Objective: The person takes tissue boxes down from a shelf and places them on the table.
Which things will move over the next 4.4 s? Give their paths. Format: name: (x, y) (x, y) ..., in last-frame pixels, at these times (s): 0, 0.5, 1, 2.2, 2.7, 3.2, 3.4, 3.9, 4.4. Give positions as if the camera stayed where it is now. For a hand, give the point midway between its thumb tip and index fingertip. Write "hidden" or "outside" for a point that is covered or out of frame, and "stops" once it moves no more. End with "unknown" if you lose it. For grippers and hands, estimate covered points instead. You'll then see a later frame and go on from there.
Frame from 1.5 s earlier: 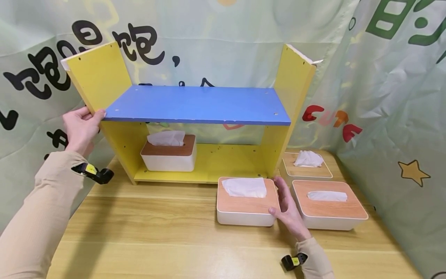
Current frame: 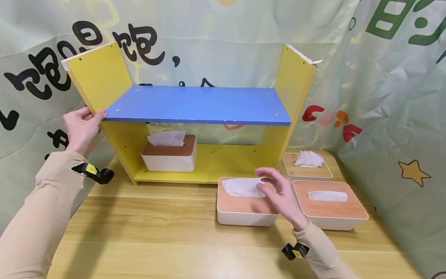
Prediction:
right hand: (261, 180) (234, 170) (214, 159) (194, 144) (193, 146) stops

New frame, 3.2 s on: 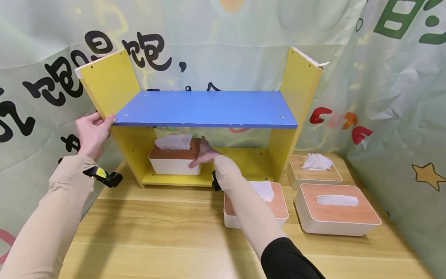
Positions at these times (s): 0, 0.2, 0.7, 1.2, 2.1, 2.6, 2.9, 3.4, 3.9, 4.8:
white tissue box with wooden lid: (176, 156) (176, 156) (176, 155) (176, 155) (176, 156) (176, 155) (175, 156) (171, 153) (171, 152) (172, 147)
right hand: (198, 150) (198, 151) (199, 151) (199, 150) (198, 151) (198, 151) (196, 150) (190, 146) (189, 145) (190, 139)

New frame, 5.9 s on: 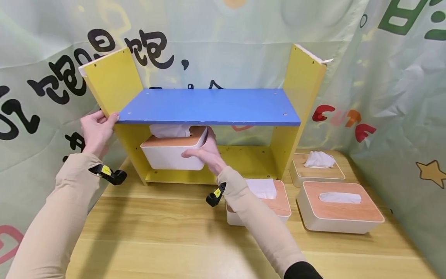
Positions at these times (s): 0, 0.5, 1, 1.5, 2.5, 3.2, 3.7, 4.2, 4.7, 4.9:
white tissue box with wooden lid: (174, 147) (175, 153) (175, 163) (174, 178) (175, 193) (176, 198) (177, 199) stops
right hand: (199, 138) (203, 146) (204, 158) (202, 173) (200, 191) (200, 195) (201, 195) (203, 196) (206, 197) (208, 197)

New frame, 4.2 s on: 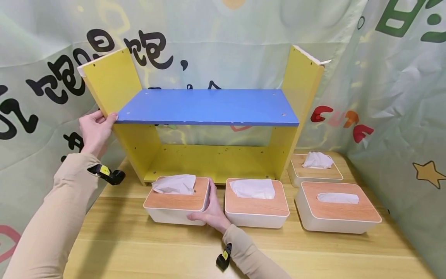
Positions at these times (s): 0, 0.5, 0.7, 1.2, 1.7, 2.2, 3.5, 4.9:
right hand: (202, 197) (205, 197) (206, 197) (208, 197) (208, 197) (208, 198) (208, 198) (210, 182)

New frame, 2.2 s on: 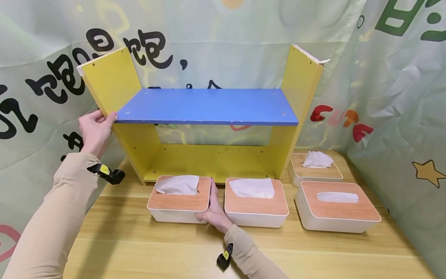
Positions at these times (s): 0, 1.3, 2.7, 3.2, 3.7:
right hand: (208, 197) (208, 198) (209, 182) (226, 172) (249, 174)

